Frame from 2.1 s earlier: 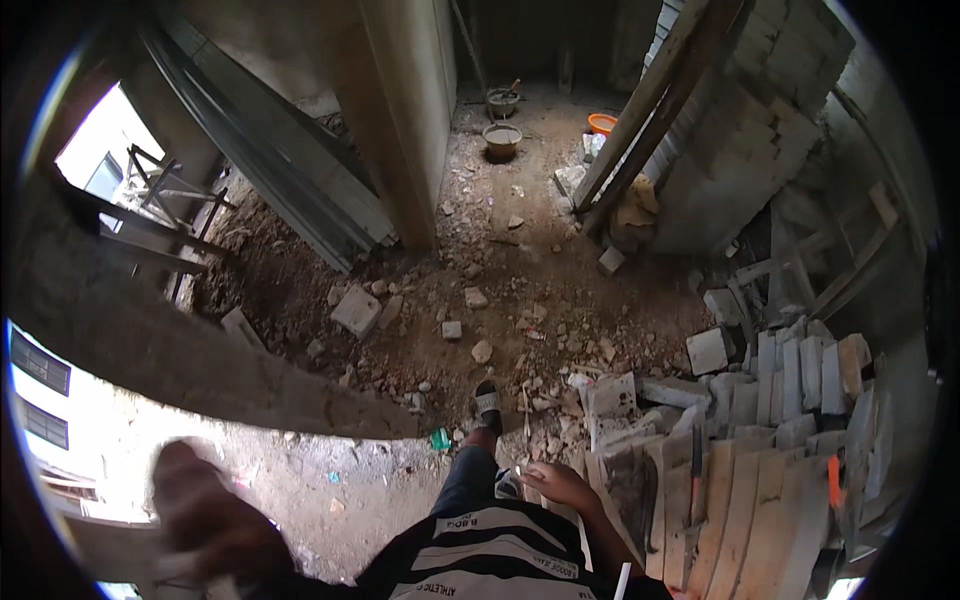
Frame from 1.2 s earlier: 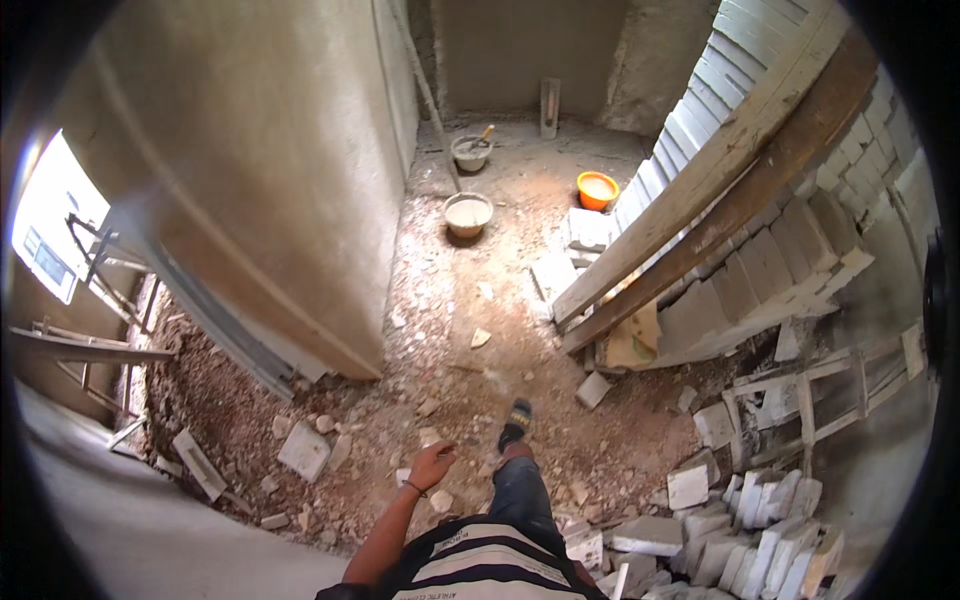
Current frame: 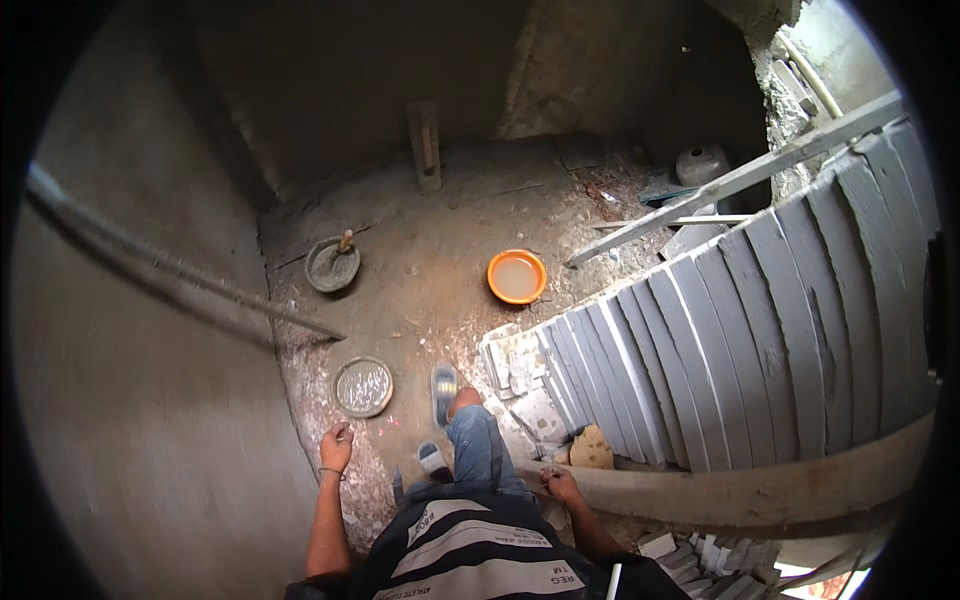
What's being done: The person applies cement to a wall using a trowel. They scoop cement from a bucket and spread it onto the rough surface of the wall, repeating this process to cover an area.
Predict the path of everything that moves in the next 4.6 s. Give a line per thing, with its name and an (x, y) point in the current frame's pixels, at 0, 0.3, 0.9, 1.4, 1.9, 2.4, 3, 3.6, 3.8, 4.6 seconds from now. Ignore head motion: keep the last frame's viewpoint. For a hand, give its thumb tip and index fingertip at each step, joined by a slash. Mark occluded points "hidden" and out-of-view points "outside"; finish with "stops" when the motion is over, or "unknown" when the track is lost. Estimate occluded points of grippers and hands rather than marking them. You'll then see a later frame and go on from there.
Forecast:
grey cement bucket with wire handle: (333, 265) (333, 265) (333, 265) (333, 265) (349, 260) (428, 202) (559, 183) (578, 189) stops
trowel with wooden handle: (341, 249) (341, 249) (341, 249) (341, 249) (341, 249) (341, 249) (341, 249) (341, 249) (589, 185) (582, 189)
left hand: (349, 432)/(348, 426) (383, 365)/(382, 360) (344, 280)/(347, 289) (301, 286)/(291, 297) (340, 262)/(341, 265) (419, 192)/(413, 195) (558, 174)/(554, 181) (574, 173)/(571, 177) (547, 166)/(544, 165) (518, 157)/(515, 155)
right hand: (541, 474)/(539, 479) (517, 418)/(515, 421) (525, 307)/(523, 313) (487, 364)/(493, 365) (479, 284)/(478, 287) (510, 247)/(506, 250) (557, 203)/(555, 208) (591, 208)/(594, 206) (581, 206)/(584, 206) (572, 204)/(572, 207)

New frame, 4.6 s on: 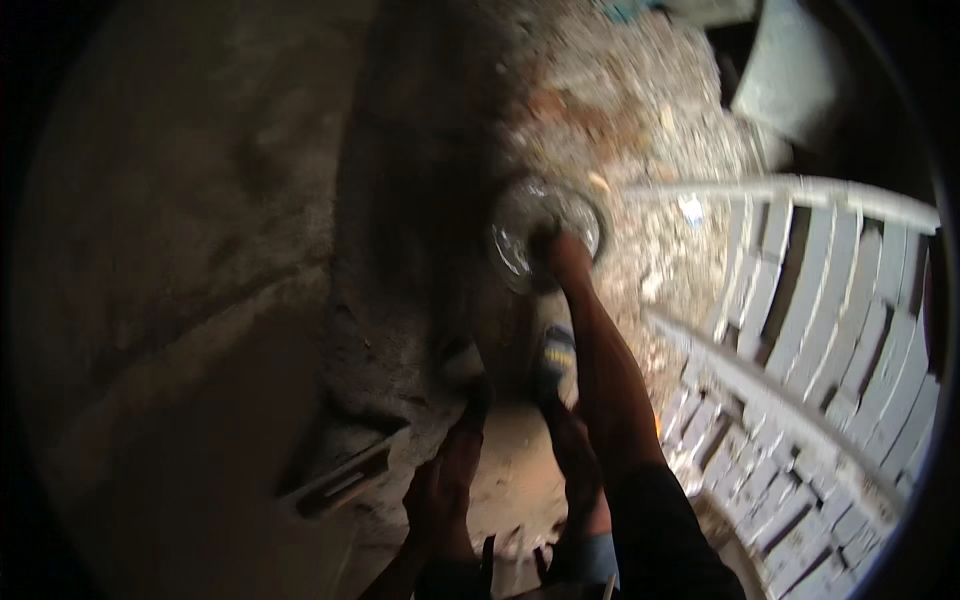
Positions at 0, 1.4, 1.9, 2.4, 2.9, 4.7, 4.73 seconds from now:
trowel with wooden handle: (552, 232) (587, 277) (587, 277) (587, 277) (587, 277) (507, 272) (504, 291)
left hand: (461, 477)/(437, 451) (456, 488)/(452, 467) (423, 487)/(409, 473) (443, 491)/(433, 473) (435, 494)/(424, 475) (439, 504)/(426, 487) (442, 501)/(429, 484)
right hand: (552, 251)/(556, 252) (630, 285)/(606, 273) (613, 425)/(605, 429) (607, 277)/(589, 268) (613, 420)/(608, 420) (526, 298)/(526, 266) (530, 295)/(532, 269)

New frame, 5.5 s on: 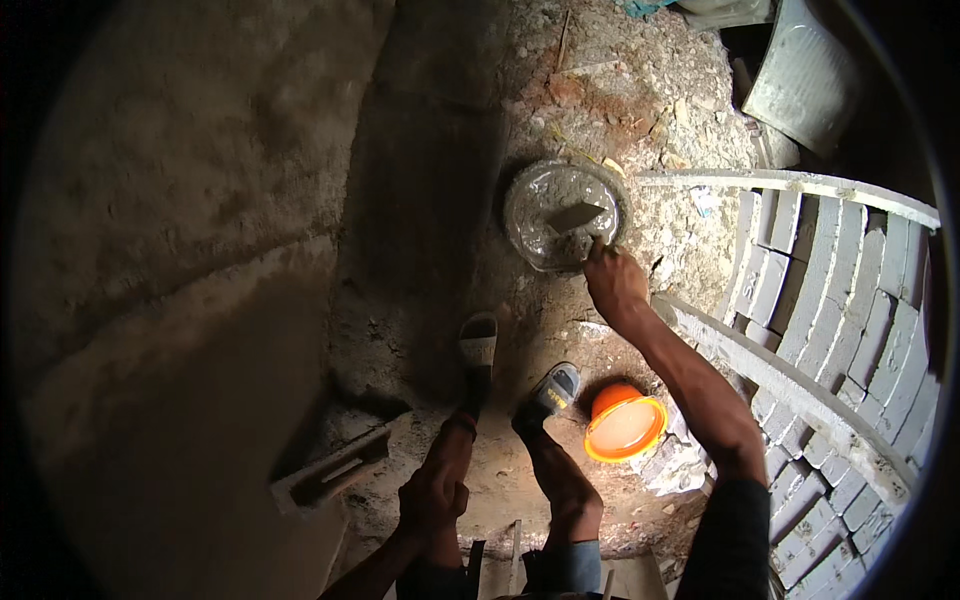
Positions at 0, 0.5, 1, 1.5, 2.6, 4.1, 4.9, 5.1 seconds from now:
trowel with wooden handle: (591, 237) (611, 279) (656, 256) (619, 249) (650, 287) (640, 250) (619, 260) (692, 277)
left hand: (471, 485)/(452, 464) (471, 484)/(456, 466) (481, 481)/(468, 465) (471, 481)/(461, 460) (470, 471)/(457, 450) (404, 470)/(384, 434) (412, 466)/(387, 437) (405, 460)/(390, 426)
right hand: (598, 268)/(599, 244) (618, 300)/(617, 283) (642, 266)/(649, 260) (606, 268)/(609, 265) (631, 294)/(613, 296) (602, 267)/(615, 262) (588, 279)/(585, 278) (637, 302)/(638, 294)

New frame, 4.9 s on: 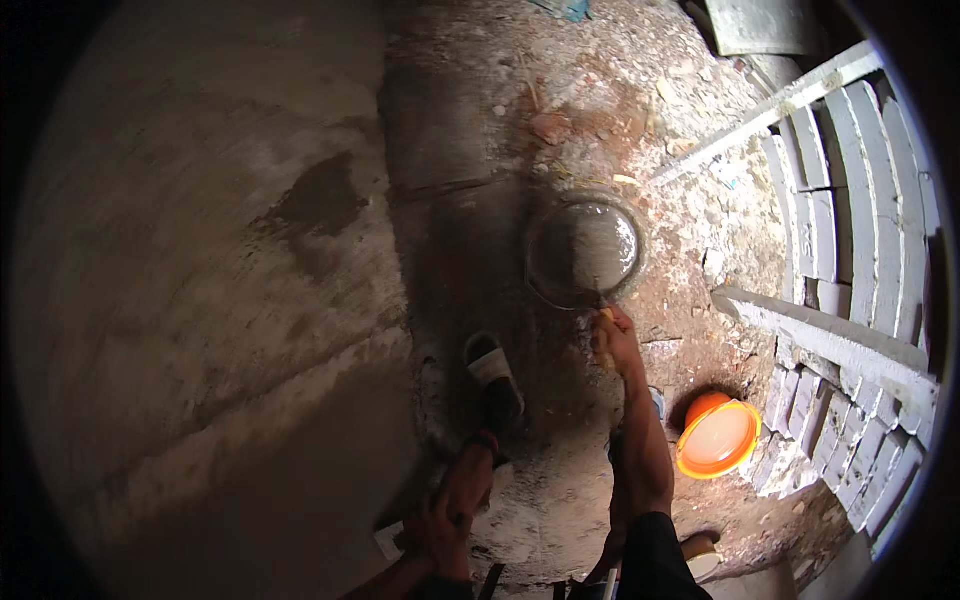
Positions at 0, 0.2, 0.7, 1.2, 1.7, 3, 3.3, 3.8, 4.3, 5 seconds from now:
trowel with wooden handle: (598, 292) (654, 283) (603, 175) (485, 274) (598, 289) (364, 244) (439, 376) (614, 272) (591, 288) (708, 213)
left hand: (473, 512)/(451, 491) (466, 507)/(451, 481) (440, 479)/(427, 454) (460, 494)/(443, 472) (461, 513)/(440, 486) (461, 497)/(447, 477) (467, 507)/(449, 484) (461, 517)/(444, 492) (466, 509)/(447, 486) (441, 489)/(421, 465)
right hand: (604, 313)/(602, 313) (642, 321)/(645, 312) (560, 216)/(588, 204) (481, 323)/(500, 295) (590, 298)/(596, 298) (366, 283)/(371, 268) (428, 396)/(441, 369) (602, 292)/(613, 283) (590, 306)/(586, 311) (653, 243)/(684, 235)

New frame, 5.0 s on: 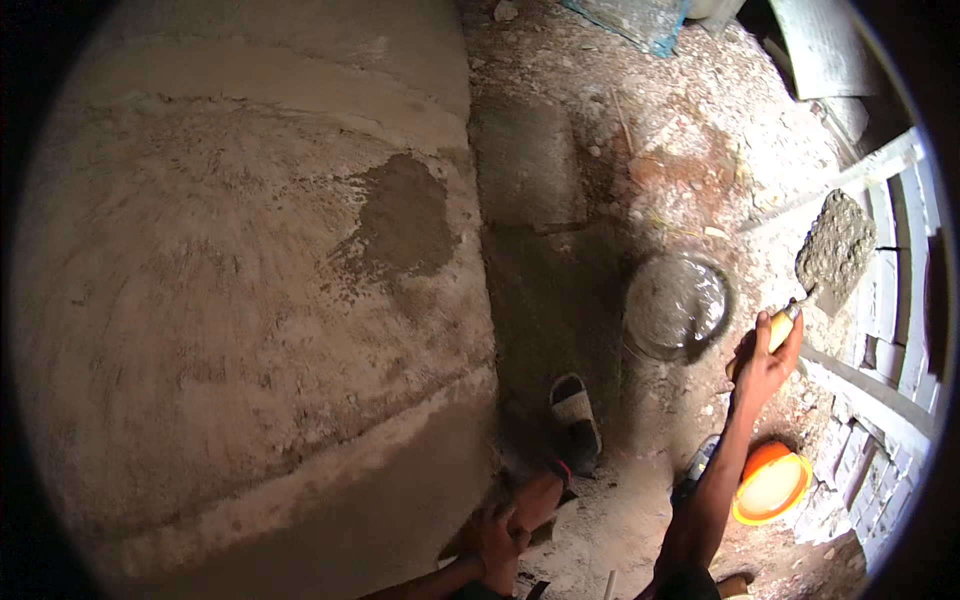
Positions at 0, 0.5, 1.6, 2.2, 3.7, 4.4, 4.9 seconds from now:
trowel with wooden handle: (810, 291) (369, 219) (705, 359) (599, 208) (690, 350) (485, 355) (722, 354)
left hand: (528, 529)/(512, 505) (523, 529)/(509, 506) (546, 550)/(532, 528) (536, 529)/(523, 506) (553, 557)/(537, 530) (559, 549)/(544, 530) (538, 552)/(528, 530)
right hand: (762, 318)/(786, 308) (353, 283)/(374, 239) (702, 388)/(699, 386) (569, 240)/(586, 223) (692, 377)/(689, 366) (513, 394)/(516, 381) (688, 385)/(707, 369)

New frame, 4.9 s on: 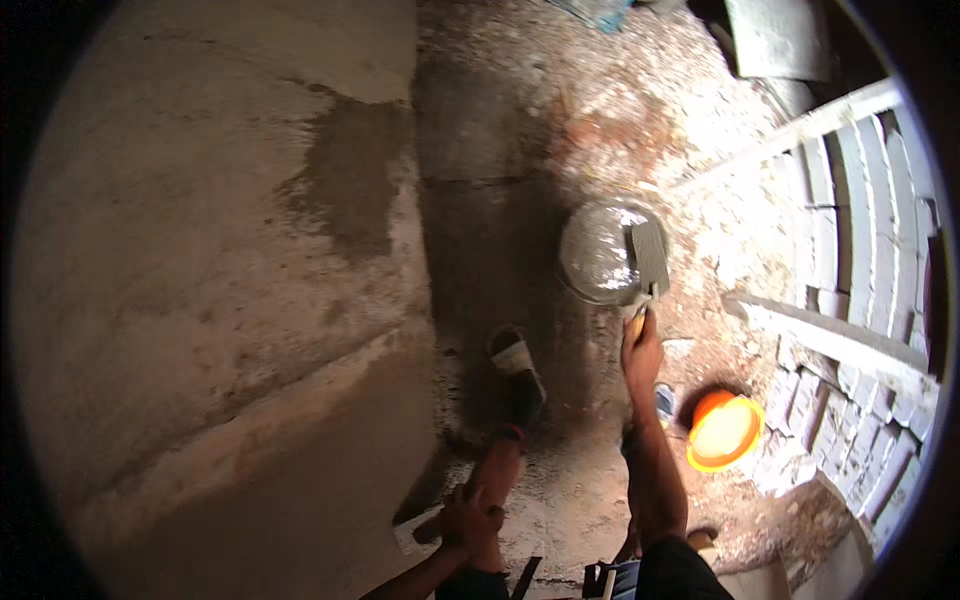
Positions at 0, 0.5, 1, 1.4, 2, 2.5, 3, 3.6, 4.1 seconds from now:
trowel with wooden handle: (648, 289) (612, 279) (646, 301) (709, 304) (532, 369) (622, 275) (612, 291) (576, 330) (539, 339)
right hand: (617, 320)/(634, 305) (606, 290)/(605, 298) (648, 328)/(647, 316) (656, 338)/(686, 321) (510, 402)/(523, 381) (613, 287)/(613, 290) (615, 319)/(614, 307) (538, 365)/(552, 356) (520, 368)/(542, 342)

